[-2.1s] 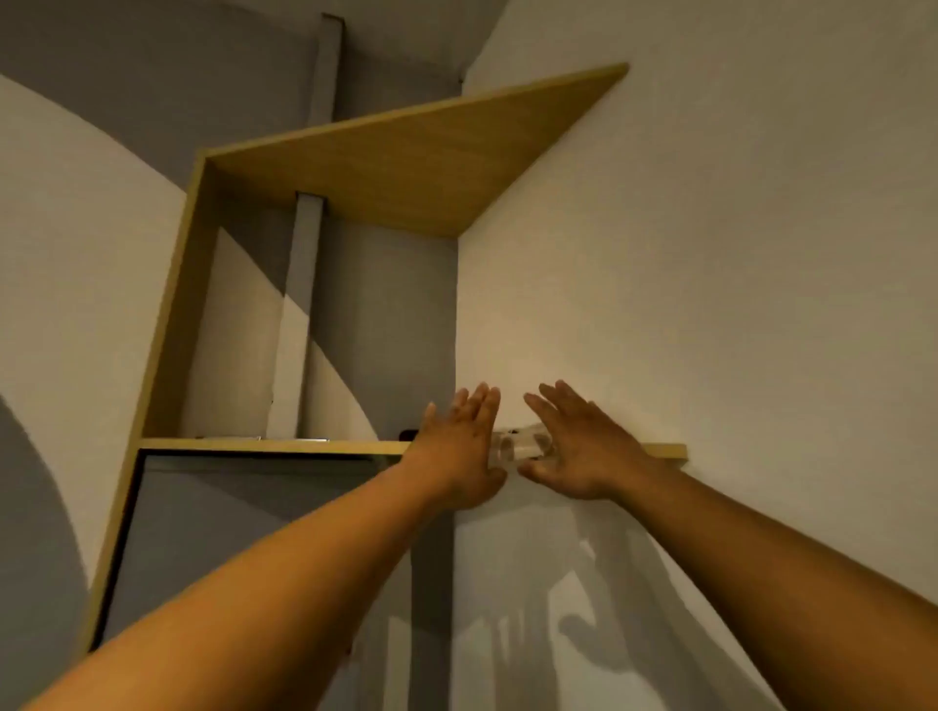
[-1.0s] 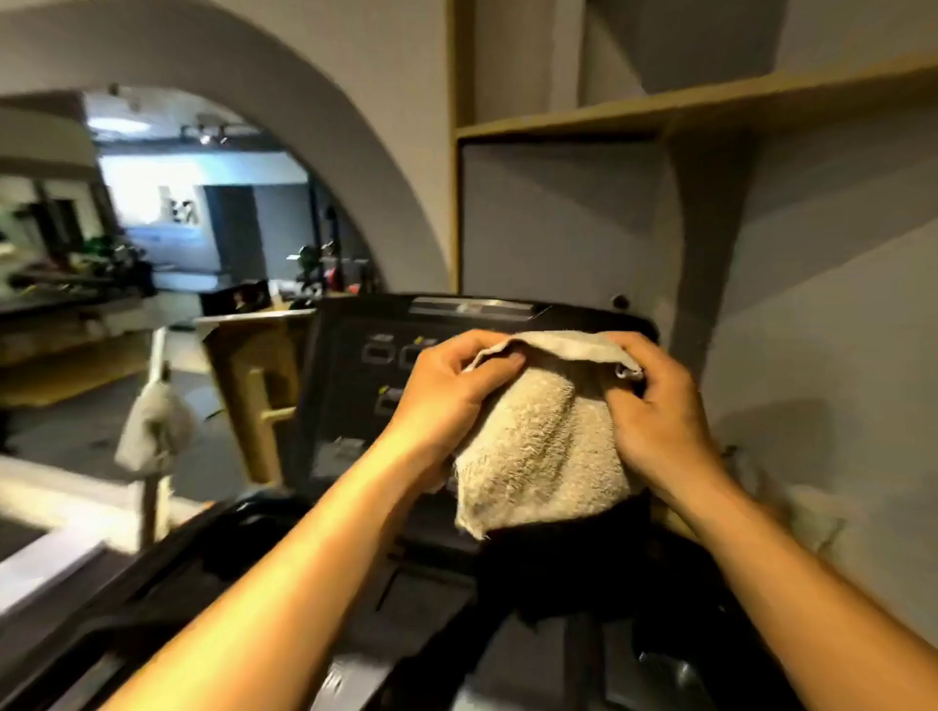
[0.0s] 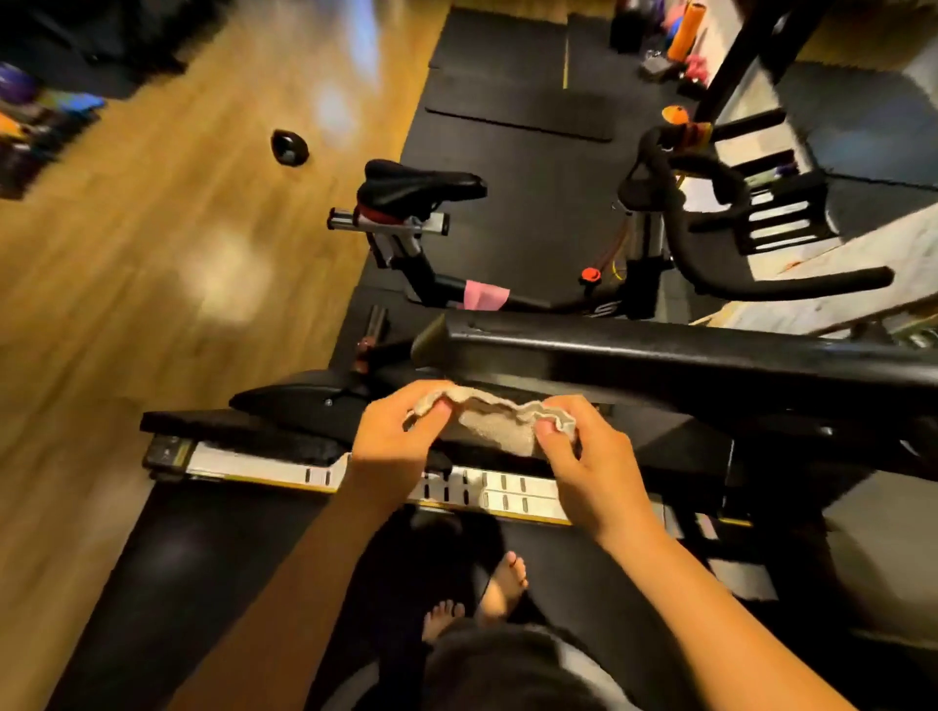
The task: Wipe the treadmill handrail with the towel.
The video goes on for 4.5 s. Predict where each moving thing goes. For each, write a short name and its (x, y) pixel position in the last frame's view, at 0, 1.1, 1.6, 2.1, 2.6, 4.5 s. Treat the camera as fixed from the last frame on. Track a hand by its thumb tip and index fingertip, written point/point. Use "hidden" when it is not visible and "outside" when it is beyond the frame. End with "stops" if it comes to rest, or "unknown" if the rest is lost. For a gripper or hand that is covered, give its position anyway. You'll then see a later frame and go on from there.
small off-white towel: (495, 418) (358, 260) (389, 292) (384, 318) (401, 338) (523, 381)
left hand: (450, 398)/(462, 390) (324, 196)/(366, 226) (357, 232)/(405, 242) (358, 296)/(373, 281) (421, 270)/(403, 278) (532, 353)/(581, 327)
right hand: (543, 414)/(537, 416) (387, 267)/(399, 263) (436, 294)/(437, 264) (393, 346)/(416, 317) (438, 363)/(438, 349) (544, 390)/(567, 428)

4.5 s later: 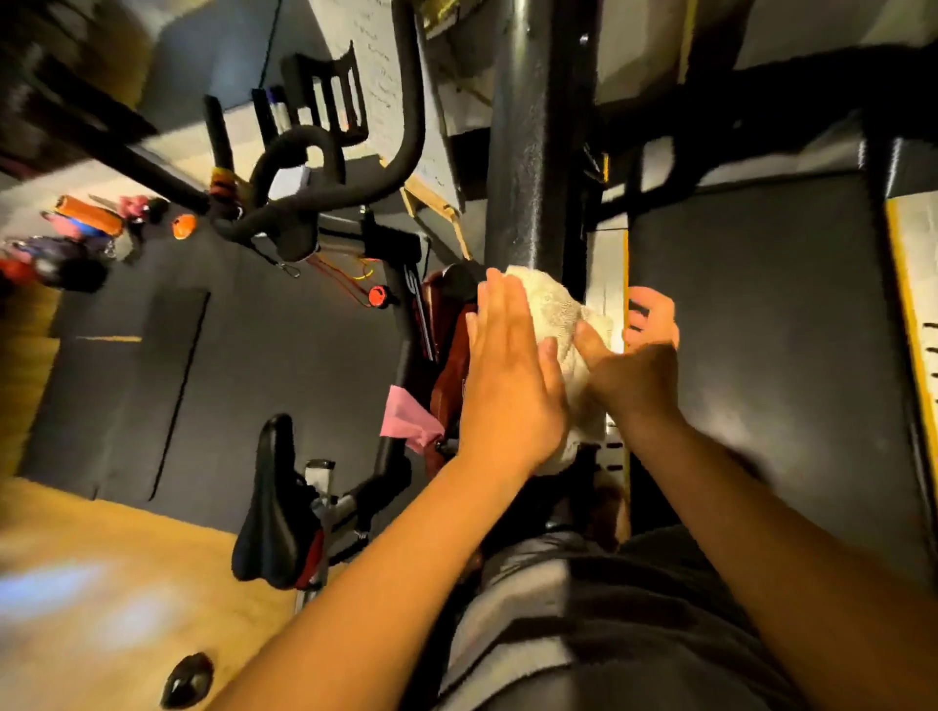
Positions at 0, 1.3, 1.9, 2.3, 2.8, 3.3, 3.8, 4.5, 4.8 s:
small off-white towel: (561, 352) (549, 337) (541, 419) (559, 396) (522, 289) (515, 420) (515, 421) (552, 449) (506, 385)
left hand: (542, 337)/(504, 279) (533, 350)/(523, 295) (521, 352)/(510, 297) (514, 354)/(499, 293) (489, 345)/(471, 311) (406, 324)/(471, 317) (431, 316)/(491, 311) (499, 322)/(505, 309) (469, 317)/(530, 327)
right hand: (575, 324)/(614, 297) (539, 317)/(571, 284) (530, 395)/(564, 340) (555, 359)/(541, 351) (482, 300)/(554, 241) (470, 405)/(548, 336) (476, 436)/(549, 351) (552, 391)/(539, 396) (478, 371)/(547, 312)

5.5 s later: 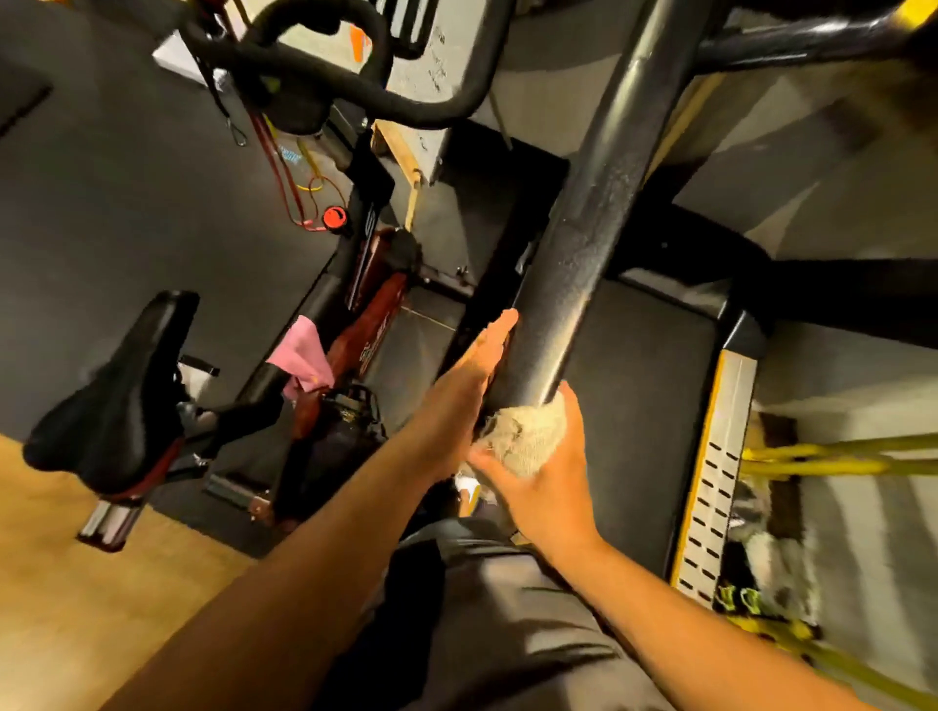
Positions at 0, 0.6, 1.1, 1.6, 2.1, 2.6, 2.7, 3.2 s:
small off-white towel: (519, 440) (517, 436) (496, 374) (486, 381) (544, 292) (517, 383) (521, 377) (534, 363)
left hand: (506, 326)/(541, 328) (501, 400)/(481, 342) (463, 317)/(451, 294) (471, 364)/(483, 344) (536, 280)/(529, 244) (537, 435)/(525, 373) (538, 430)/(522, 352) (530, 416)/(540, 345)
right hand: (471, 451)/(546, 379) (496, 422)/(567, 348) (508, 387)/(505, 355) (496, 426)/(494, 406) (543, 364)/(537, 315) (551, 408)/(558, 366) (550, 392)/(555, 353) (541, 382)/(579, 339)

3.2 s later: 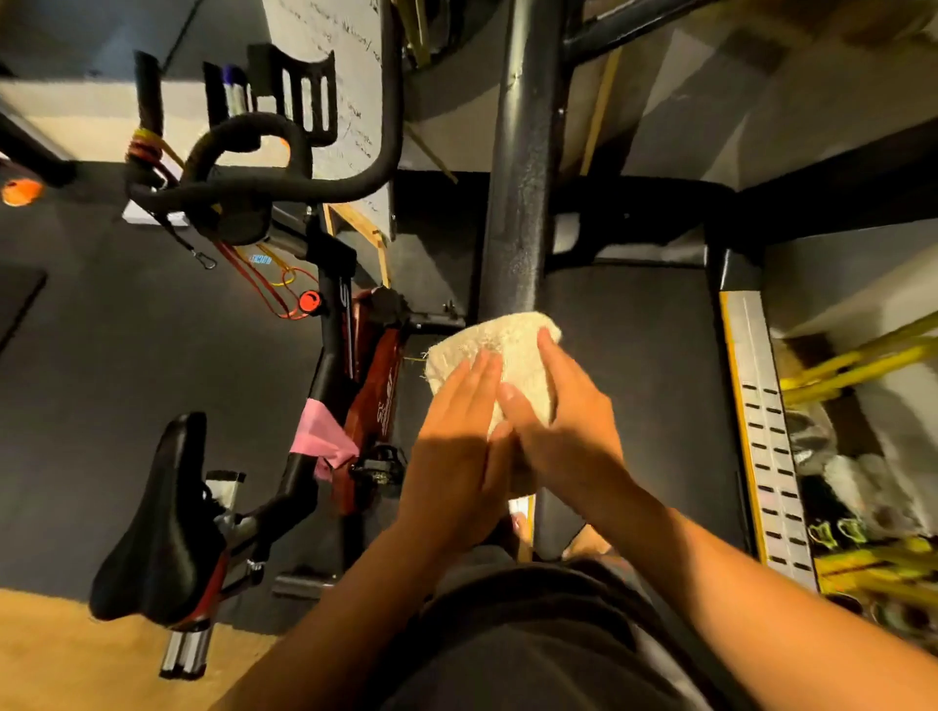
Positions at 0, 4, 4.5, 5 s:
small off-white towel: (498, 374) hidden (526, 255) (529, 320)
left hand: (509, 424)/(494, 357) (560, 335)/(528, 282) (555, 325)/(521, 271) (543, 329)/(511, 286)

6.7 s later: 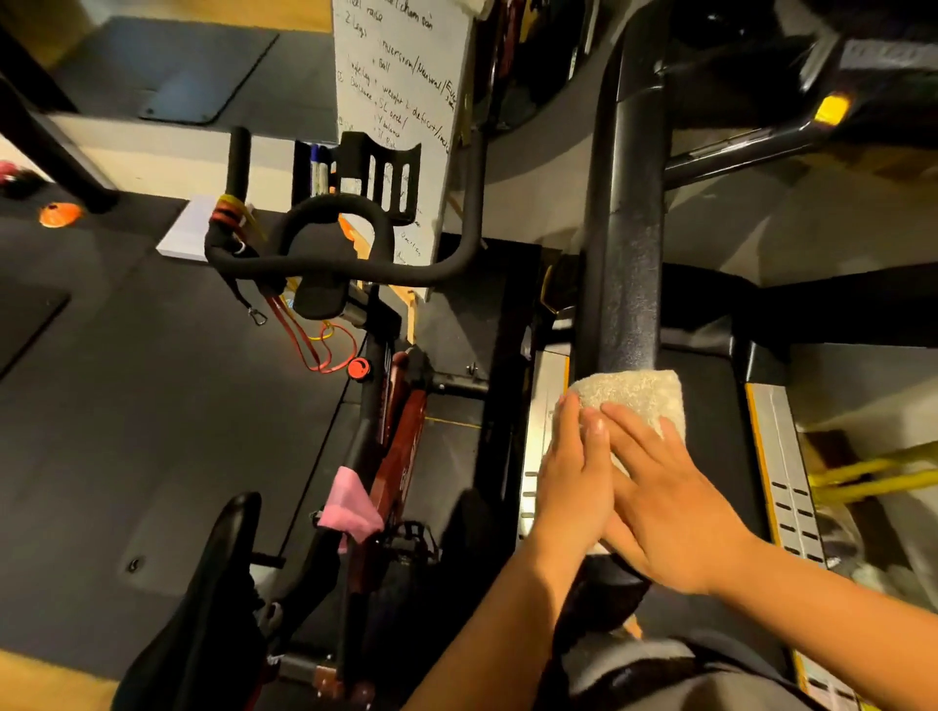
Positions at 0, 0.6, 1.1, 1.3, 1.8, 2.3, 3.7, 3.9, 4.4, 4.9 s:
small off-white towel: (627, 425) (609, 459) (612, 403) (632, 447) (615, 395) (641, 424) (645, 445) (636, 487) (628, 426) (643, 423)
left hand: (597, 414)/(578, 384) (561, 459)/(590, 460) (569, 448)/(565, 419) (588, 483)/(575, 436) (572, 450)/(548, 437) (645, 495)/(608, 470) unknown
right hand: (589, 503)/(576, 442) (590, 551)/(569, 508) (595, 485)/(577, 448) (626, 529)/(604, 483) (627, 458)/(605, 410) (668, 471)/(643, 427) (665, 420)/(651, 423) (655, 491)/(642, 481) (654, 434)/(643, 425) (654, 441)/(632, 418)

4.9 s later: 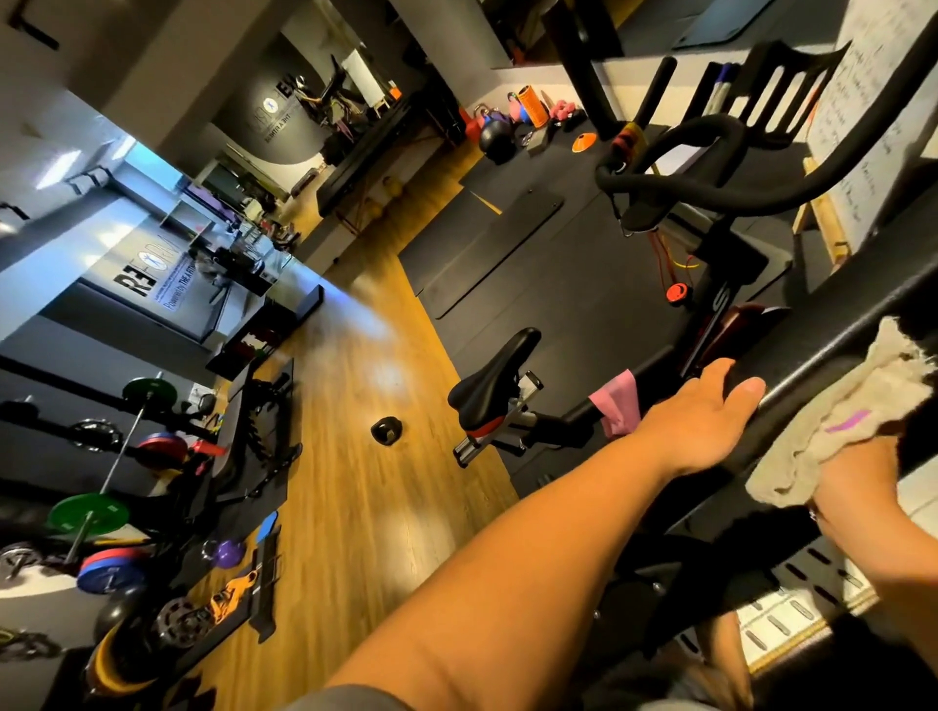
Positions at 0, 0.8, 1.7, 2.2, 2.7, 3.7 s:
small off-white towel: (847, 415) (756, 405) (761, 397) (748, 418) (746, 420) outside
right hand: (833, 431)/(850, 410) (691, 449)/(701, 415) (696, 428)/(709, 401) (697, 452)/(712, 397) (700, 474)/(712, 407) outside

